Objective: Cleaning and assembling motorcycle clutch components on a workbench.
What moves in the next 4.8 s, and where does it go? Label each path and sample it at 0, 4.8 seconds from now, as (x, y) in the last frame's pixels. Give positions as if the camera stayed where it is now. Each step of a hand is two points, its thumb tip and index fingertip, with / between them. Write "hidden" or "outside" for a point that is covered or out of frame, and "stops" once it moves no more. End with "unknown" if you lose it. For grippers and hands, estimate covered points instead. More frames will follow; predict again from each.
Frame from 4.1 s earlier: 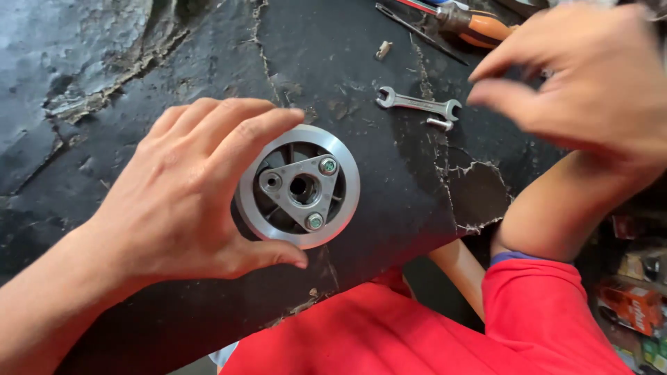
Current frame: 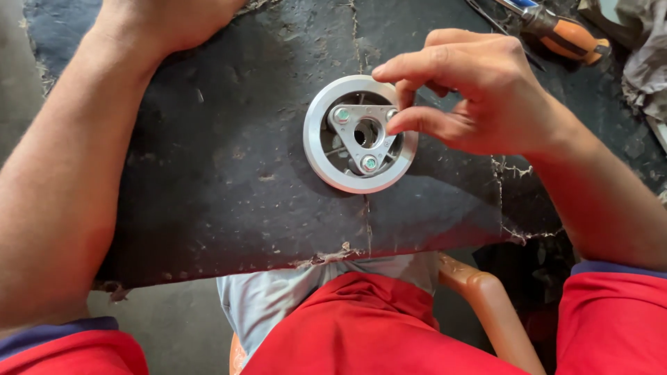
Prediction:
right hand: (391, 125)/(384, 72) (371, 171)/(380, 152)

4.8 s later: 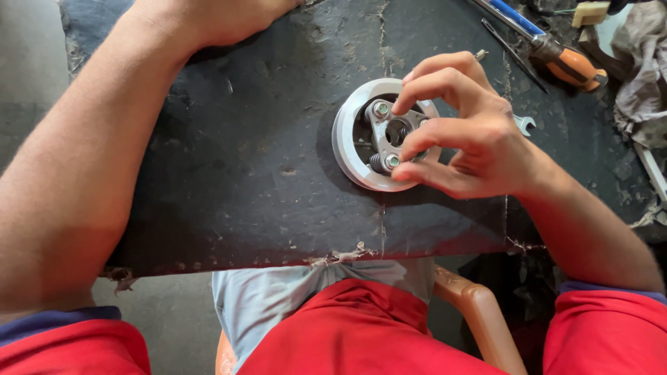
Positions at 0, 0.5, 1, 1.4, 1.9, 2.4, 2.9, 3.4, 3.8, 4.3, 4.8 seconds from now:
right hand: (396, 174)/(409, 156) (397, 173)/(390, 162) (405, 123)/(406, 103) (381, 120)/(366, 94) (378, 120)/(371, 98) (379, 127)/(383, 105) (387, 122)/(369, 103) (382, 122)/(374, 106) (378, 123)/(373, 108) (377, 125)/(377, 104) (386, 127)/(370, 103)

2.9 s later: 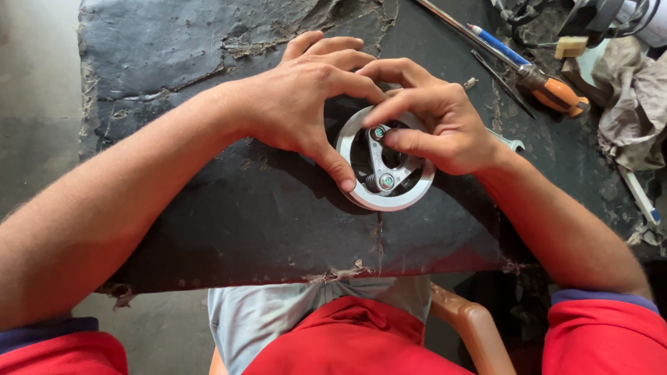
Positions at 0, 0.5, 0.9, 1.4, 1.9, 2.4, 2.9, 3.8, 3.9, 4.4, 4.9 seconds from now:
round silver clutch assembly: (386, 159) (385, 159) (385, 159) (386, 161) (387, 163) (397, 156) (410, 158) (402, 152) (402, 152) (399, 154) (392, 155)
small open-ended wrench: (502, 140) (502, 140) (502, 140) (502, 140) (502, 140) (502, 140) (545, 132) (527, 140) (514, 150) (493, 137) (457, 177)
left hand: (343, 193)/(381, 110) (342, 194)/(384, 110) (342, 195)/(382, 111) (343, 195)/(383, 113) (345, 197)/(380, 114) (338, 205)/(392, 100) (359, 220)/(408, 93) (361, 213)/(406, 93) (359, 217)/(406, 93) (355, 226)/(406, 94) (350, 222)/(398, 97)
right hand: (390, 145)/(374, 128) (385, 145)/(378, 131) (382, 146)/(377, 132) (381, 148)/(381, 129) (389, 149)/(375, 128) (521, 64)/(539, 47) (514, 141)/(526, 134) (495, 150)/(509, 140) (484, 161)/(496, 156) (481, 152)/(468, 146) (452, 222)/(438, 176)

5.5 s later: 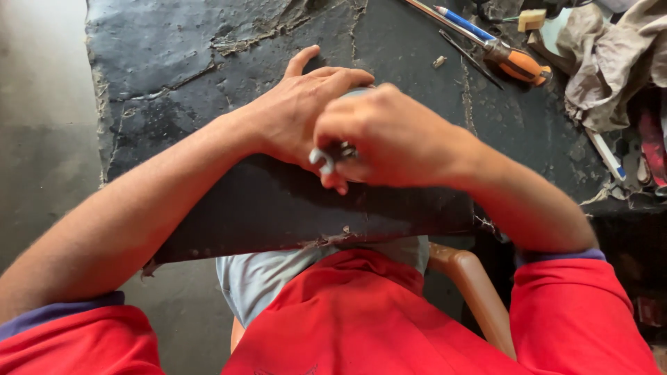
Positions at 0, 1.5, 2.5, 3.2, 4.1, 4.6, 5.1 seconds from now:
round silver clutch assembly: (360, 135) (364, 134) (364, 149) stops
small open-ended wrench: (339, 153) (403, 166) hidden (425, 136) (373, 191) (426, 102) (375, 81)
silver hex bolt: hidden (392, 126) (393, 145) (396, 148) (396, 150) (396, 143) (396, 143)
left hand: (337, 187)/(367, 82) (340, 191)/(365, 86) (316, 194)/(358, 130) (327, 200)/(373, 99) (332, 197)/(371, 97) (331, 200)/(374, 96) (329, 198)/(366, 92)
right hand: (331, 171)/(327, 154) (413, 196)/(415, 183) (298, 150)/(306, 103) (445, 132)/(441, 120) (341, 226)/(350, 208) (466, 80)/(460, 68) (384, 49)/(368, 25)

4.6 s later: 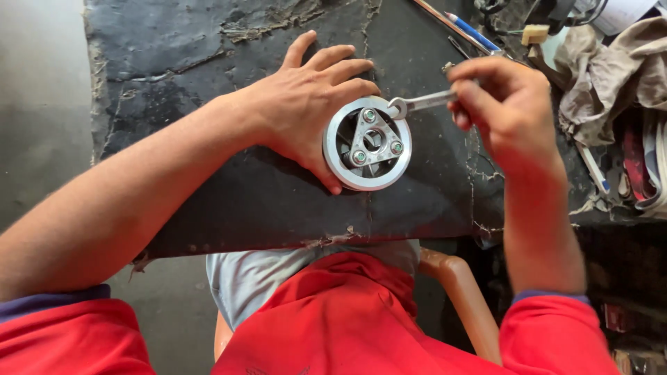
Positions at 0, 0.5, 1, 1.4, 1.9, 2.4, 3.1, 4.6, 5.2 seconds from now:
round silver clutch assembly: (368, 144) (364, 144) (362, 142) (355, 139) (358, 137) (355, 136) (351, 132) (357, 135) (362, 136)
small open-ended wrench: (429, 101) (382, 77) (357, 75) (394, 108) (411, 120) (376, 62) (388, 88) (359, 71) (372, 146)
silver hex bolt: (369, 116) (365, 116) (364, 112) (359, 111) (360, 109) (360, 107) (364, 102) (369, 106) (365, 109)
left hand: (328, 194)/(377, 93) (326, 192)/(369, 89) (325, 190)/(365, 86) (320, 186)/(348, 93) (323, 184)/(352, 93) (318, 186)/(352, 91) (316, 182)/(346, 89) (317, 186)/(354, 77) (316, 189)/(363, 86)
right hand: (466, 84)/(461, 72) (390, 47)/(375, 23) (344, 51)/(331, 39) (406, 122)/(402, 96) (446, 115)/(444, 110) (386, 27)/(379, 5) (400, 87)/(397, 69) (330, 31)/(335, 37) (377, 188)/(377, 175)

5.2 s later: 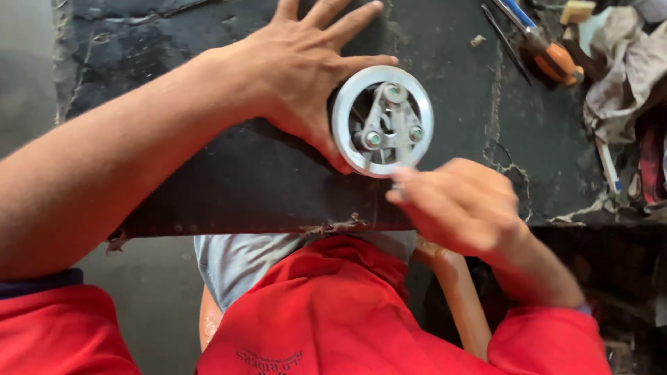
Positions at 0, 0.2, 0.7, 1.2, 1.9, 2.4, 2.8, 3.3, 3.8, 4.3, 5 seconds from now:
round silver clutch assembly: (384, 122) (383, 111) (380, 123) (382, 123) (384, 126) (385, 126) (380, 123) (378, 122) (384, 122) (384, 123) (397, 110)
small open-ended wrench: (400, 138) (372, 122) (416, 59) (403, 139) (498, 78) (446, 91) (446, 121) (400, 179) (429, 158) (453, 141) (547, 202)
silver hex bolt: (416, 133) (416, 133) (416, 133) (416, 133) (416, 133) (412, 136) (410, 133) (412, 133) (421, 129) (418, 132) (441, 110)
silver hex bolt: (394, 92) (398, 98) (392, 89) (394, 94) (393, 95) (393, 95) (393, 95) (393, 95) (393, 95) (393, 95) (416, 72)
silver hex bolt: (373, 139) (373, 139) (373, 139) (373, 139) (373, 139) (373, 139) (373, 139) (373, 139) (373, 139) (373, 139) (414, 114)
left hand: (326, 176)/(392, 63) (328, 157)/(395, 65) (329, 174)/(393, 66) (329, 174)/(397, 66) (327, 177)/(397, 67) (323, 179)/(404, 78) (325, 171)/(396, 75) (329, 167)/(392, 80) (329, 173)/(383, 88) (333, 170)/(394, 73) (364, 170)/(391, 70)
right hand: (397, 185)/(403, 172) (321, 186)/(324, 145) (419, 13)/(423, 32) (384, 187)/(406, 158) (561, 62)/(552, 41) (476, 51)/(461, 45) (471, 116)/(465, 100) (382, 206)/(402, 202) (344, 64)/(360, 25) (473, 130)/(477, 127) (596, 180)/(566, 190)

